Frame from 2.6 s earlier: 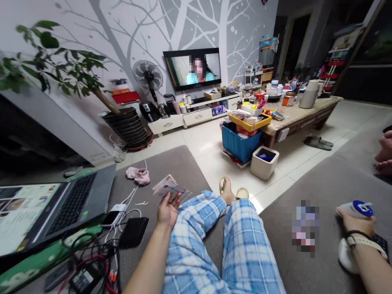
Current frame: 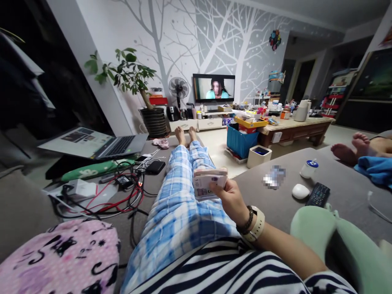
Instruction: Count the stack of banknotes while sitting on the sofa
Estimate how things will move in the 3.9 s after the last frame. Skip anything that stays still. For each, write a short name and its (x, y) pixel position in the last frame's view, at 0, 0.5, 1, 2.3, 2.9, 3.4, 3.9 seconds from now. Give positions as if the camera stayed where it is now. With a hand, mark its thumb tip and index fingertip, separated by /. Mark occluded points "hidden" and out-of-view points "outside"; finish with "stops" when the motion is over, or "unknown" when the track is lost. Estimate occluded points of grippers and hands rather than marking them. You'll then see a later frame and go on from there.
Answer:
stack of banknotes: (209, 183) (204, 195) (209, 192) (222, 205) (221, 201) (206, 196) (206, 195)
right hand: (210, 184)/(202, 182) (205, 199)/(196, 192) (210, 197)/(200, 187) (228, 201)/(208, 190) (228, 178)/(211, 179) unknown

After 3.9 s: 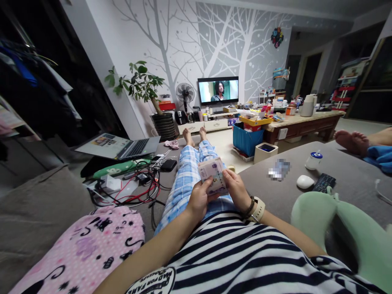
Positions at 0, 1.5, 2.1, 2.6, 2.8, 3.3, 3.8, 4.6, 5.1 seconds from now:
stack of banknotes: (213, 177) (212, 179) (209, 177) (209, 178) (210, 178) (208, 178) (209, 183) (213, 188) (212, 189)
left hand: (213, 177)/(215, 176) (208, 179)/(214, 177) (203, 179)/(211, 176) (205, 178)/(212, 176) (205, 177)/(212, 176) (209, 175)/(213, 174) (206, 177)/(211, 175) (210, 178)/(215, 176) (207, 176)/(214, 172)
right hand: (221, 171)/(215, 177) (220, 173)/(224, 177) (220, 175)/(222, 181) (221, 177)/(221, 183) (224, 176)/(222, 186) (208, 189)/(214, 165) (217, 176)/(219, 168) (219, 173)/(223, 179) (221, 175)/(219, 180)

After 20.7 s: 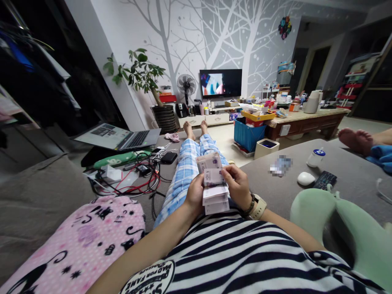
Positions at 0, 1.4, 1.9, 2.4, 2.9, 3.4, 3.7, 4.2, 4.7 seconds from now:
right hand: (222, 171)/(221, 176) (224, 171)/(224, 181) (224, 173)/(225, 185) (221, 169)/(227, 171) (223, 168)/(227, 179) (223, 170)/(222, 176) stops

